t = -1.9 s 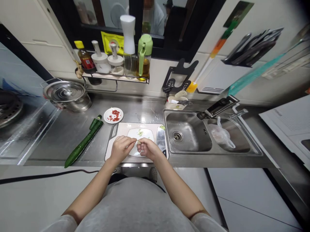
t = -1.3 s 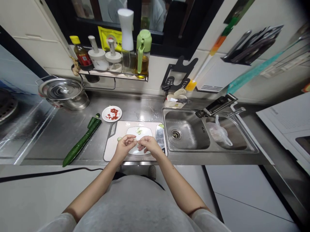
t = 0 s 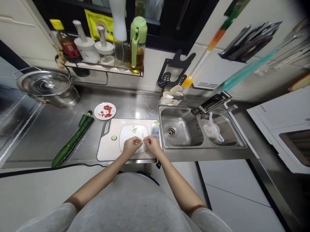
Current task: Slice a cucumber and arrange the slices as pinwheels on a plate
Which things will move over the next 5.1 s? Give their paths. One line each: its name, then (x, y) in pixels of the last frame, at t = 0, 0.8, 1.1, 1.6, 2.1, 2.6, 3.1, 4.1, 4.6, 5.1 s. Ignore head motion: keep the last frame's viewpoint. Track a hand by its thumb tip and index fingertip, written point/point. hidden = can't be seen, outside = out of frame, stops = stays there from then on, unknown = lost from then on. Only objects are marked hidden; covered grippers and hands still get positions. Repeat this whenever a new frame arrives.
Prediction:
thin cucumber slice: hidden hidden hidden hidden hidden hidden (115, 138) (116, 137) (133, 145) (134, 147)
left hand: (142, 142)/(141, 142) (142, 136)/(142, 138) (141, 136)/(142, 138) (142, 136)/(142, 136) (143, 135)/(142, 136) (141, 135)/(141, 136) (113, 136)/(113, 135) (115, 137)/(115, 139) (133, 144)/(132, 143) (134, 147)/(133, 149)
right hand: (146, 142)/(144, 142) (147, 135)/(145, 135) (147, 135)/(145, 135) (148, 134)/(147, 132) (148, 136)/(148, 133) (150, 134)/(150, 132) (155, 137)/(154, 136) (146, 142)/(144, 142) (134, 145)/(133, 147) (135, 147)/(137, 150)

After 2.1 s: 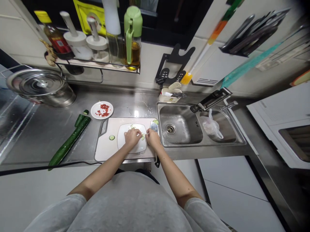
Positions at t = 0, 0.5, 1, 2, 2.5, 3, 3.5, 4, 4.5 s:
thin cucumber slice: hidden hidden (113, 138) (114, 137) (130, 145) (132, 147) stops
left hand: (142, 134)/(141, 135) (139, 134)/(139, 135) (110, 136)/(111, 135) (112, 136)/(112, 138) (131, 144)/(130, 142) (132, 147)/(131, 149) (132, 151)/(133, 151) (133, 146)/(135, 145) (131, 147)/(134, 146)
right hand: (147, 134)/(147, 132) (148, 133)/(148, 131) (154, 136)/(153, 134) (144, 142)/(142, 141) (132, 144)/(131, 147) (133, 147)/(134, 149) (133, 147)/(135, 151) stops

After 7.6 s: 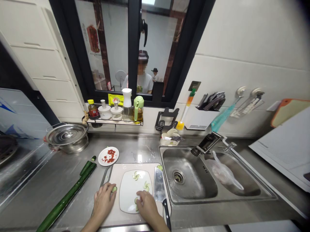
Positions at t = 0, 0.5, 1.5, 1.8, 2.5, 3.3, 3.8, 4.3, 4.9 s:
thin cucumber slice: (114, 189) (115, 188) (121, 187) (132, 192) (132, 197) (132, 201) (131, 197) stops
left hand: (113, 190)/(116, 185) (115, 187)/(116, 186) (121, 185)/(121, 185) (132, 191)/(130, 191) (134, 194)/(132, 193) (131, 200)/(131, 195) (127, 190)/(129, 194) (131, 195)/(129, 191) (134, 198)/(134, 188)
right hand: (139, 200)/(136, 195) (140, 197)/(136, 192) (136, 193)/(134, 189) (134, 195)/(130, 196) (134, 193)/(135, 196) (133, 192)/(131, 201) (131, 196)/(133, 196) (133, 195)/(132, 195) (135, 193)/(136, 198)

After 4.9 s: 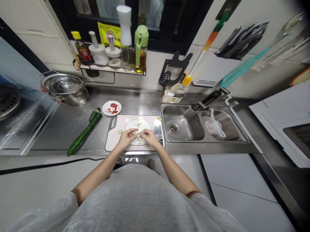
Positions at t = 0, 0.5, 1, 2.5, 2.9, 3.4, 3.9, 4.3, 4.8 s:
thin cucumber slice: (138, 133) (139, 136) (139, 140) stops
left hand: (139, 135)/(139, 130) (138, 138)/(137, 137) (138, 140)/(138, 140) (139, 139)/(138, 140) (139, 138)/(139, 140) (139, 138)/(140, 140) (133, 134)/(134, 135) (121, 132)/(121, 129) (121, 131)/(121, 131)
right hand: (140, 132)/(141, 136) (140, 136)/(141, 138) (140, 139)/(142, 140) (143, 139)/(144, 139) (144, 139)/(144, 139) (145, 137)/(144, 138) stops

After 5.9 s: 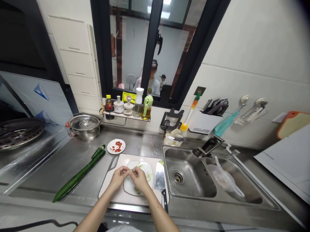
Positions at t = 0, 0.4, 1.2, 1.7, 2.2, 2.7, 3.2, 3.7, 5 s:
left hand: (130, 170)/(129, 170) (129, 172)/(131, 171) (130, 176)/(130, 176) (131, 173)/(130, 175) (130, 169)/(129, 168) (130, 171)/(130, 165) (129, 172)/(130, 166) (127, 172)/(130, 168) (113, 167)/(113, 166)

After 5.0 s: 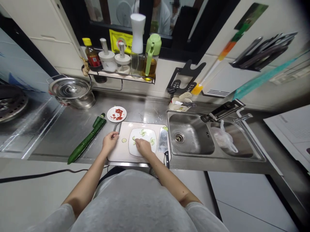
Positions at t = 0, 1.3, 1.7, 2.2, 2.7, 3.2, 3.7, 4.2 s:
thin cucumber slice: (124, 140) (124, 140) (125, 140) (131, 137) (136, 136) stops
left hand: (118, 135)/(118, 133) (123, 140)/(123, 139) (126, 139)/(124, 137) (129, 137)/(129, 133) (133, 133)/(134, 140) (136, 134)/(135, 135) (136, 136)/(134, 133) (135, 138)/(134, 134)
right hand: (137, 142)/(135, 141) (134, 143)/(134, 142) (137, 141)/(136, 140) (135, 138)/(134, 134) (138, 136)/(137, 135) (138, 135)/(137, 136) (139, 135)/(138, 137) (137, 136)/(138, 139)

